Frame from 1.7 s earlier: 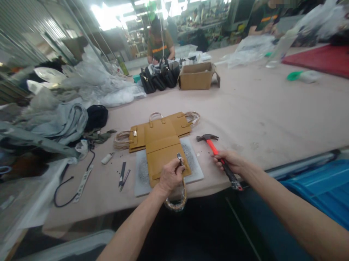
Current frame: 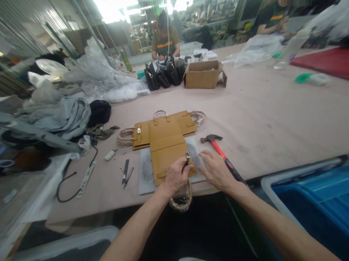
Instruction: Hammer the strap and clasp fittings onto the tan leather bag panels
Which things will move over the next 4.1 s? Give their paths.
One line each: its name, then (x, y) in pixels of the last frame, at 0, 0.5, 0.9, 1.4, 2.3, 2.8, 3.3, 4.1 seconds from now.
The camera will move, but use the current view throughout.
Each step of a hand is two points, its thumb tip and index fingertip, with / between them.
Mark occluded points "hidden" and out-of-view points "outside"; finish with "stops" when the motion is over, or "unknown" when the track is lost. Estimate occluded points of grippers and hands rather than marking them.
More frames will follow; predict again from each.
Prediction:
two-pronged metal punch: (187, 159) (137, 150) (107, 172) stops
left hand: (189, 165)/(190, 166) (140, 150)/(143, 153) (109, 177)/(105, 182) (162, 176)/(164, 177) (155, 180)/(163, 178) (154, 179)/(160, 177) (138, 173)/(143, 170) (124, 173)/(120, 175)
right hand: (201, 166)/(199, 156) (191, 175)/(187, 163) (184, 168)/(183, 168) (183, 170)/(183, 171) (187, 171)/(179, 171) (185, 172)/(175, 167) (185, 179)/(174, 169) (189, 178)/(174, 171)

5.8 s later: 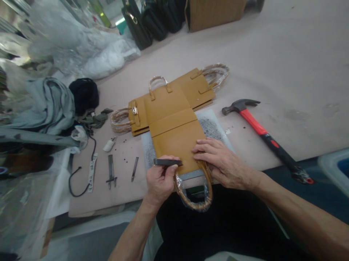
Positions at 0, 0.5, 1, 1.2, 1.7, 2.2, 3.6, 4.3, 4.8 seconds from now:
red and black claw hammer: (264, 134) (264, 134) (264, 134) (264, 134) (264, 134) (264, 134) (293, 164) (262, 131) (261, 138)
flat dark metal chisel: (168, 162) (169, 162) (168, 162) (168, 163) (170, 161) (171, 159) (177, 158) (176, 162) (177, 162)
left hand: (173, 164)/(174, 160) (174, 164)/(176, 160) (175, 165)/(176, 161) (175, 164)/(175, 159) (176, 163)/(179, 160) (177, 163)/(179, 160) (179, 164)/(183, 160) stops

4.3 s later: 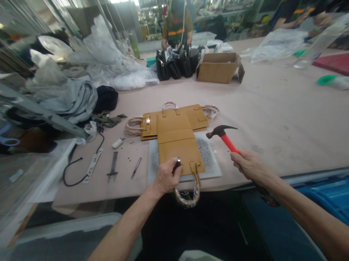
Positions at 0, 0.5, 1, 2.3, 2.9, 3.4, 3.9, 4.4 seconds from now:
flat dark metal chisel: (177, 163) (180, 162) (176, 158) (178, 156) (182, 155) (181, 156) (184, 158) (182, 160)
right hand: (231, 153)/(234, 162) (191, 169)/(189, 165) (190, 169)/(187, 168) (192, 170)/(185, 169) (192, 170)/(187, 170) (201, 165)/(197, 168) (228, 159)/(227, 156) (234, 152)/(235, 161)

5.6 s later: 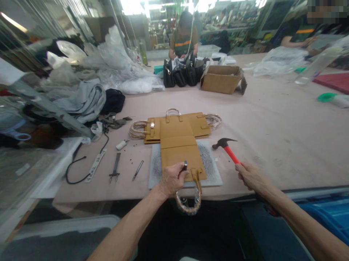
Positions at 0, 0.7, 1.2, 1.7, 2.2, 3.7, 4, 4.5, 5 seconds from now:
red and black claw hammer: (238, 165) (236, 164) (236, 164) (236, 164) (236, 164) (226, 172) (224, 180) (241, 167) (235, 163)
flat dark metal chisel: (184, 167) (151, 160) (131, 156) stops
thin round metal punch: (138, 170) (138, 170) (141, 164) (174, 163) (179, 162) (183, 167) (184, 167) (183, 165) (184, 169)
right hand: (238, 162)/(239, 170) (190, 174)/(188, 161) (189, 173)/(187, 161) (189, 173)/(187, 162) (190, 173)/(188, 162) (225, 173)/(232, 182) (225, 178)/(233, 189) (233, 171)/(240, 181) (201, 171)/(199, 161)

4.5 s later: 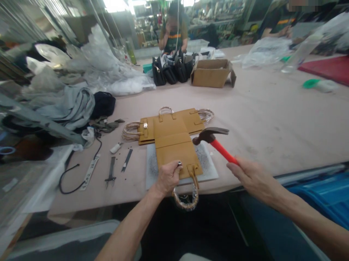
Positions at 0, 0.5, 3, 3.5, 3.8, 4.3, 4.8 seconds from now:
tan leather bag panel with handles: (173, 144) (173, 144) hidden outside stops
tan leather bag panel with handles: (189, 121) (189, 121) (189, 121) (189, 121) (189, 121) (189, 121) (168, 130)
thin round metal punch: (179, 165) (180, 169) hidden (134, 160) stops
right hand: (226, 166)/(234, 175) (196, 169)/(194, 159) outside unknown

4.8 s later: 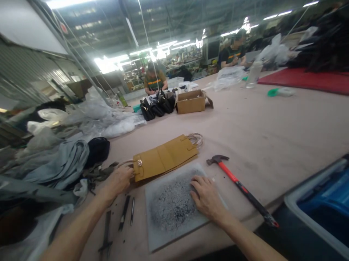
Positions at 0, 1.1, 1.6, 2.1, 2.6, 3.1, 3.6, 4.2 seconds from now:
tan leather bag panel with handles: (165, 158) (172, 177) stops
two-pronged metal punch: (107, 231) (107, 231) (107, 231) (107, 231) (107, 231) (107, 231) (107, 223) (121, 211)
flat dark metal chisel: (124, 212) (124, 212) (124, 212) (126, 206) (127, 210) (132, 201) (137, 206) (137, 206)
left hand: (128, 176)/(132, 177) (214, 258)/(214, 241) (120, 215)/(119, 213) (124, 217)/(121, 218) (133, 212)/(130, 209) (133, 208)/(133, 206) (111, 224)/(103, 230) (127, 209)/(128, 209)
right hand: (193, 190)/(190, 186) (185, 211)/(180, 206) (183, 207)/(179, 202) stops

